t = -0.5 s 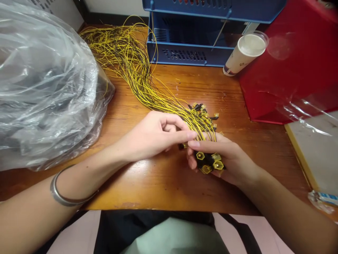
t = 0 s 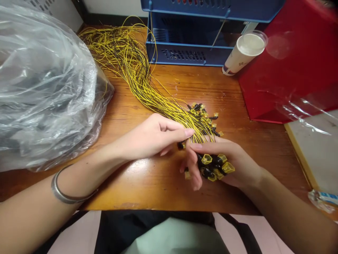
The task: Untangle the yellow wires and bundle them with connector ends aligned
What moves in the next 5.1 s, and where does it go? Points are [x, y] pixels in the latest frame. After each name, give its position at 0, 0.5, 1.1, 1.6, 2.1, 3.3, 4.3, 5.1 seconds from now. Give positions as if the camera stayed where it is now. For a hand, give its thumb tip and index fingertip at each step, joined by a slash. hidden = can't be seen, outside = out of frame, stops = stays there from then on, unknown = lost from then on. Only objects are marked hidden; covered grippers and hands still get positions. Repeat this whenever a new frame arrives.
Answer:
left hand: [198, 135]/[171, 150] [203, 135]/[189, 161] [195, 131]/[174, 154] unknown
right hand: [189, 144]/[197, 166] [190, 143]/[201, 166] [186, 144]/[188, 159] [192, 133]/[198, 143] unknown

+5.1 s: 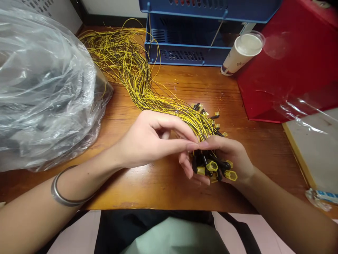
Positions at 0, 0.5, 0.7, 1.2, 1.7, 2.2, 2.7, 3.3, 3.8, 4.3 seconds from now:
left hand: [204, 148]/[196, 147] [182, 127]/[175, 141] [175, 139]/[179, 138] [173, 135]/[170, 138] [194, 152]/[197, 155] [186, 138]/[191, 135] [171, 133]/[175, 134] [183, 148]/[187, 153] [186, 139]/[183, 137] [187, 145]/[190, 144]
right hand: [198, 144]/[192, 164] [195, 142]/[213, 171] [199, 144]/[209, 169] [203, 134]/[218, 156] [190, 143]/[194, 166] [188, 142]/[202, 165] [190, 140]/[202, 164] [187, 137]/[194, 163] [208, 145]/[230, 165] [219, 137]/[239, 155]

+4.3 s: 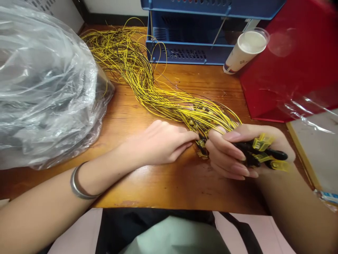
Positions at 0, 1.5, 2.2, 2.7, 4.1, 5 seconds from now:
bundle of yellow wires with connectors: [170, 104] [170, 109] [170, 102] [169, 106] [168, 111] [168, 113]
right hand: [222, 136]/[243, 155] [192, 140]/[205, 164] [195, 129]/[200, 152] [196, 131]/[200, 166] [185, 172]/[199, 206] [183, 176]/[195, 210]

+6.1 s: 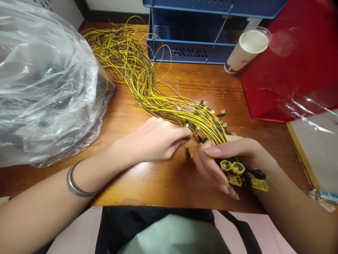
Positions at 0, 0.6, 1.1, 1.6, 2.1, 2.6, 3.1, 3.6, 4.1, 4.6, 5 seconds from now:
bundle of yellow wires with connectors: [170, 109] [173, 108] [172, 108] [172, 104] [170, 104] [172, 107] [173, 106] [174, 103] [175, 103] [177, 104] [178, 105]
left hand: [182, 140]/[186, 139] [189, 154]/[197, 161] [198, 153]/[205, 147] [190, 140]/[201, 134] [191, 133]/[196, 133] [192, 139]/[202, 141] [193, 146]/[209, 139] [201, 147]/[207, 144] [203, 155]/[207, 159] [193, 159]/[184, 162] [200, 154]/[189, 158]
right hand: [207, 152]/[227, 188] [191, 146]/[197, 170] [201, 159]/[213, 178] [232, 134]/[247, 157] [222, 140]/[234, 162] [199, 144]/[196, 164] [212, 146]/[227, 173] [232, 126]/[241, 140] [229, 117]/[245, 137] [221, 120]/[235, 139] [216, 125]/[230, 144]

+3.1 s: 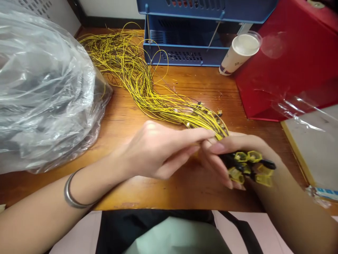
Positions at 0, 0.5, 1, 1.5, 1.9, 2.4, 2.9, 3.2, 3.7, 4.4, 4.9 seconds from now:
left hand: [190, 147]/[205, 140] [199, 148]/[205, 144] [201, 156]/[205, 160] [190, 160]/[182, 163] [197, 155]/[187, 159] [189, 149]/[188, 157] [193, 138]/[190, 148] [201, 153]/[194, 154] [192, 139]/[187, 149] [199, 134]/[191, 146] [207, 133]/[199, 141]
right hand: [208, 147]/[223, 173] [226, 126]/[236, 140] [223, 118]/[239, 137] [216, 121]/[230, 139] [212, 126]/[225, 145] [208, 130]/[218, 149] [194, 134]/[200, 159] [187, 142]/[183, 146] [215, 131]/[228, 147] [205, 137]/[210, 153] [195, 143]/[204, 166]

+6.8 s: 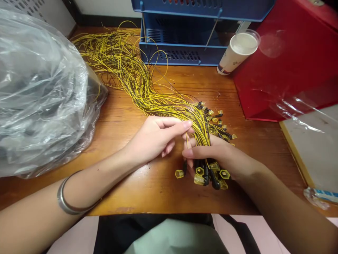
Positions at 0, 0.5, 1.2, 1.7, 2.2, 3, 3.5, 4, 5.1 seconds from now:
bundle of yellow wires with connectors: [167, 107] [166, 107] [170, 106] [167, 106] [168, 107] [168, 105] [180, 103] [172, 104] [170, 104]
left hand: [194, 124]/[193, 137] [184, 128]/[187, 141] unknown
right hand: [179, 152]/[188, 161] [185, 160]/[190, 174] [166, 164]/[183, 185] [169, 161]/[183, 187] [171, 162]/[185, 189] [170, 162]/[184, 189] [204, 148]/[228, 179] [186, 131]/[193, 148] [184, 137]/[193, 151]

